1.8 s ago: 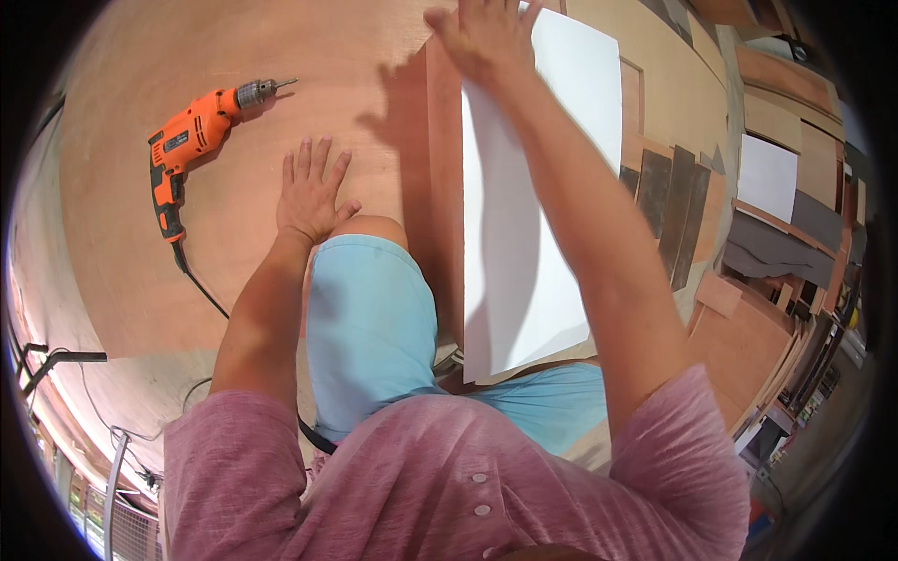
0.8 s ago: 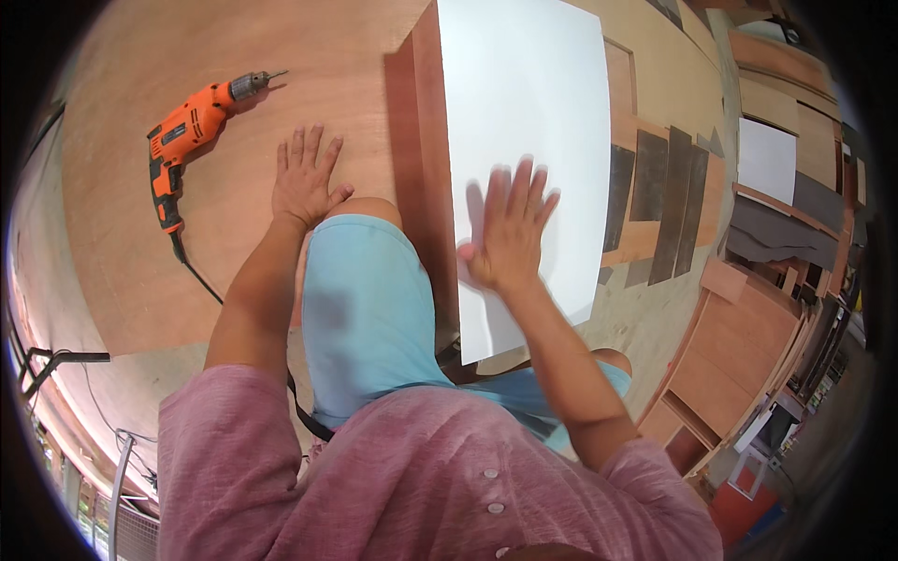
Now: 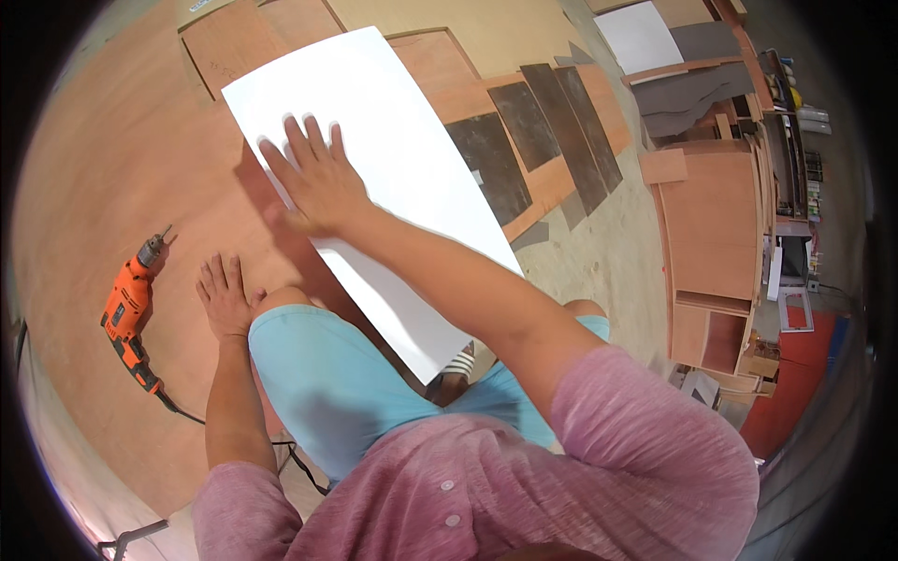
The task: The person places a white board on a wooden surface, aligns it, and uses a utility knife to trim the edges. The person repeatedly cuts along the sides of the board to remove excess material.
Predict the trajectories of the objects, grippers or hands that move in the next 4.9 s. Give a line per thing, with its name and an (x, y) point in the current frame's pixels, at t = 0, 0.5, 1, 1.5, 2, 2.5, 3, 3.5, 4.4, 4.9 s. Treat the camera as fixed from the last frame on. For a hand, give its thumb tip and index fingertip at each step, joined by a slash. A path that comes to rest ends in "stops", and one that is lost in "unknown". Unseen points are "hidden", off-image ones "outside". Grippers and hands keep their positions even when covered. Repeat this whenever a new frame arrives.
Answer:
right hand: (263, 219)/(267, 141) (334, 267)/(346, 189) (244, 94)/(258, 37) (421, 344)/(426, 274) (293, 93)/(308, 41) (380, 173)/(391, 112) (416, 200)/(428, 133) (337, 40)/outside (381, 375)/(381, 299) (430, 318)/(445, 250)

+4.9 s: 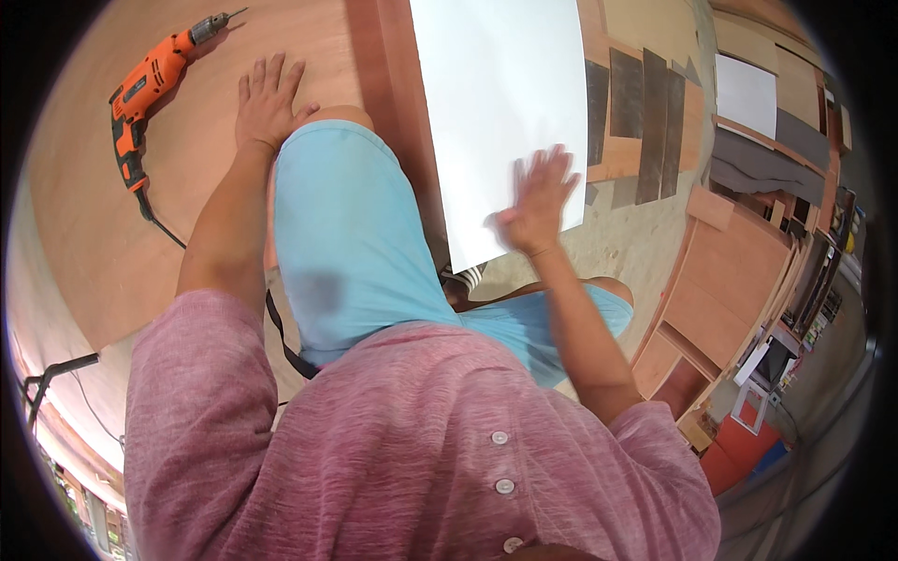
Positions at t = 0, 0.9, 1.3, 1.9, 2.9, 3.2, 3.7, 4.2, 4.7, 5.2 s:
wooden box topped with white laminate board: (502, 91) (502, 91) (502, 91) (502, 91) (502, 91) (502, 91) (502, 91) (502, 91) (477, 81) (466, 100)
right hand: (488, 211)/(534, 154) (437, 253)/(471, 172) (494, 213)/(540, 164) (423, 80)/(462, 20) outside (489, 73)/(538, 31) (642, 182)/(620, 177) (554, 206)/(545, 202) (432, 205)/(407, 202) (455, 192)/(427, 184)

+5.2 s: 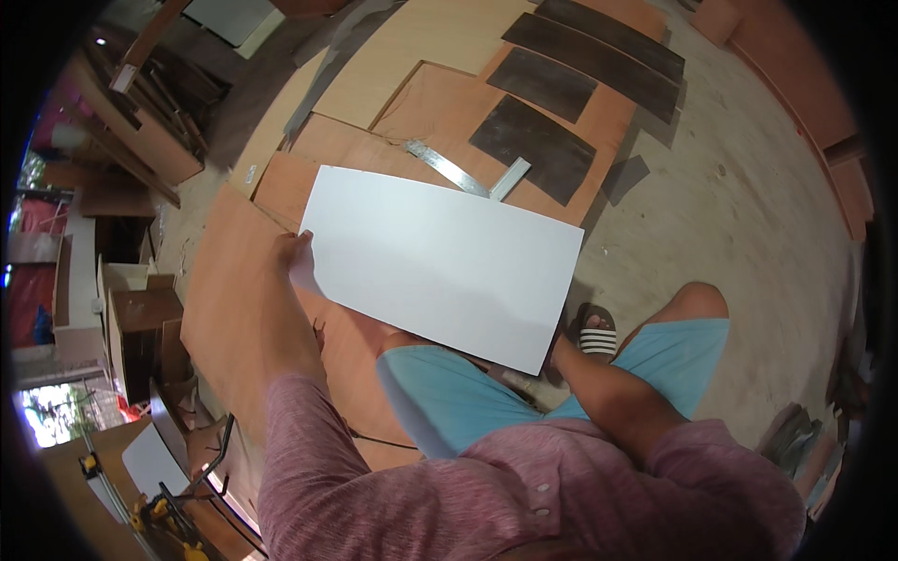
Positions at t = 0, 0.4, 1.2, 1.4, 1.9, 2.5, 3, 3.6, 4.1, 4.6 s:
wooden box topped with white laminate board: (442, 264) (427, 278) (411, 297) (410, 299) (384, 298) (381, 300) (378, 303) (389, 296) (388, 296) (411, 289)
metal L-shaped try square: (485, 192) (485, 192) (485, 192) (485, 192) (485, 192) (475, 187) (456, 182) (457, 173) stops
left hand: (310, 232)/(305, 245) (297, 294)/(296, 307) (318, 394)/(329, 405) (330, 407)/(342, 418) (329, 418)/(344, 424) (337, 421)/(350, 426) (335, 414)/(342, 418) (315, 355)/(286, 353) (324, 329)/(304, 331) (359, 338)/(340, 346)
right hand: (514, 305)/(495, 316) (504, 276)/(491, 289) (494, 245)/(492, 258) (477, 237)/(480, 251) (460, 204)/(470, 209) (480, 196)/(476, 175) (466, 198)/(471, 189) (509, 312)/(510, 289) (453, 287)/(448, 299) (457, 230)/(450, 238)

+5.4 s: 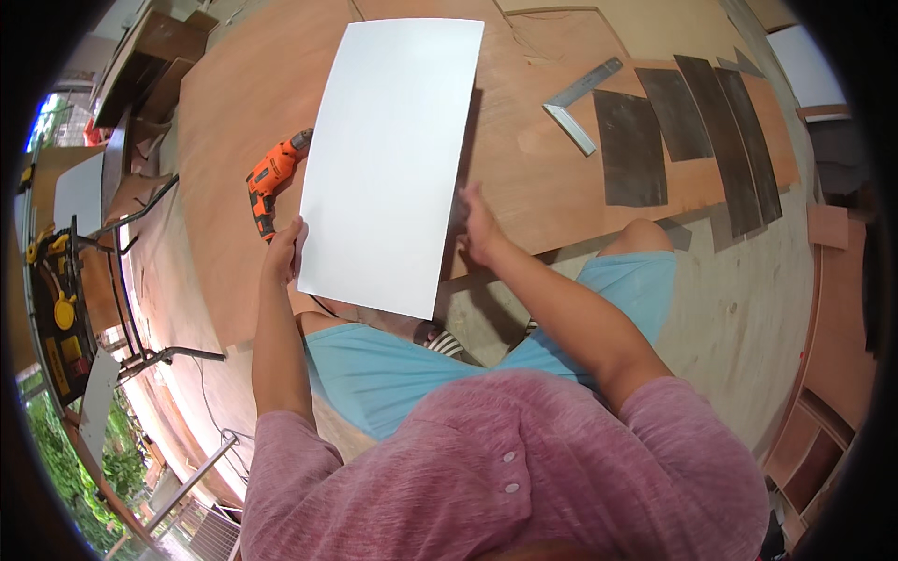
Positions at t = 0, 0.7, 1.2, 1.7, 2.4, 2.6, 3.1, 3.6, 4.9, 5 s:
wooden box topped with white laminate board: (390, 161) (460, 138) (458, 143) (462, 144) (451, 130) stops
left hand: (304, 213)/(317, 223) (416, 211)/(424, 220) (405, 210)/(410, 219) (425, 236)/(416, 241) (450, 161)/(440, 128) (460, 135)/(442, 98) (443, 52)/(427, 25) (440, 32)/(433, 8) (489, 146)/(482, 98) (501, 163)/(508, 118)
right hand: (475, 174)/(456, 185) (533, 106)/(520, 124) (549, 166)/(553, 166) (557, 185)/(561, 182) (498, 211)/(504, 164) (499, 213)/(506, 167) (470, 138)/(480, 95) (445, 69)/(460, 35) (540, 247)/(559, 222) (496, 249)/(522, 210)

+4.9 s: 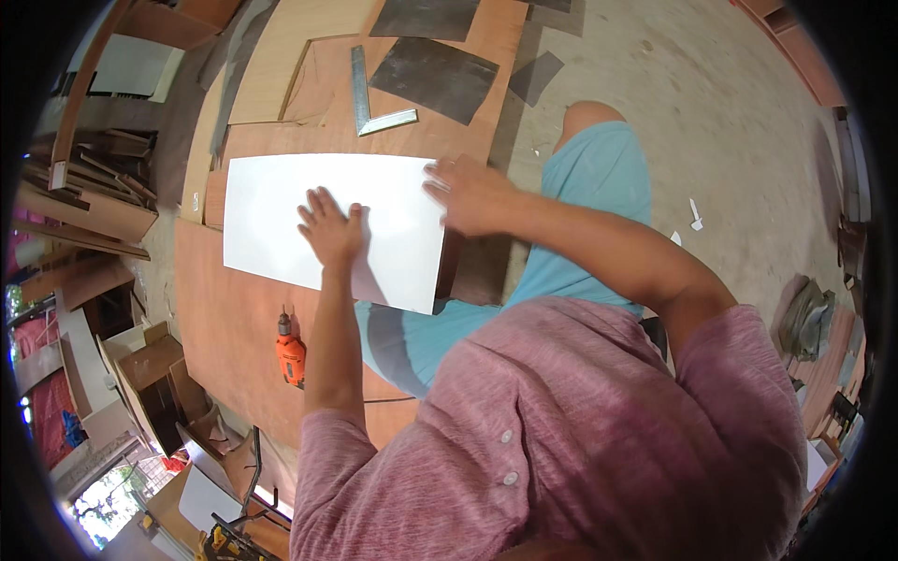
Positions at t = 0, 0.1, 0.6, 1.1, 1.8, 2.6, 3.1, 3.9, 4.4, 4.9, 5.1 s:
left hand: (357, 206)/(319, 191) (375, 204)/(343, 179) (320, 178)/(302, 155) (308, 149)/(303, 151) (300, 201)/(267, 201) (303, 218)/(268, 225) (307, 223)/(270, 225) (256, 208)/(247, 218) (270, 202)/(257, 209) (311, 173)/(279, 169) (314, 185)/(290, 165)
right hand: (445, 216)/(437, 187) (429, 252)/(412, 213) (364, 186)/(365, 155) (371, 179)/(377, 155) (377, 215)/(360, 174) (379, 241)/(359, 199) (380, 242)/(365, 197) (389, 235)/(377, 175) (379, 140)/(394, 119) (376, 123)/(395, 107) (369, 125)/(386, 118)

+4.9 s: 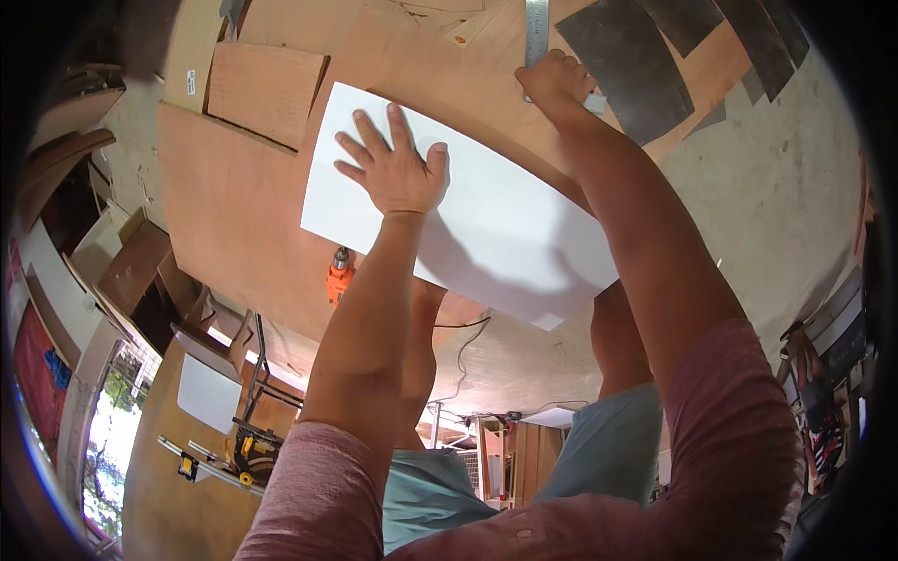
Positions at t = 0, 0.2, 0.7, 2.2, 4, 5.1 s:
metal L-shaped try square: (536, 77) (542, 77) (622, 166) (660, 257) (671, 273) (691, 292)
left hand: (449, 142)/(387, 106) (449, 158)/(410, 109) (443, 174)/(419, 120) (535, 187)/(476, 142) (526, 226)/(541, 180) (522, 221)/(540, 171)
right hand: (530, 72)/(559, 60) (537, 93)/(555, 86) (618, 197)/(620, 178) (659, 266)/(646, 256) (668, 296)/(662, 279) (687, 300)/(689, 280)

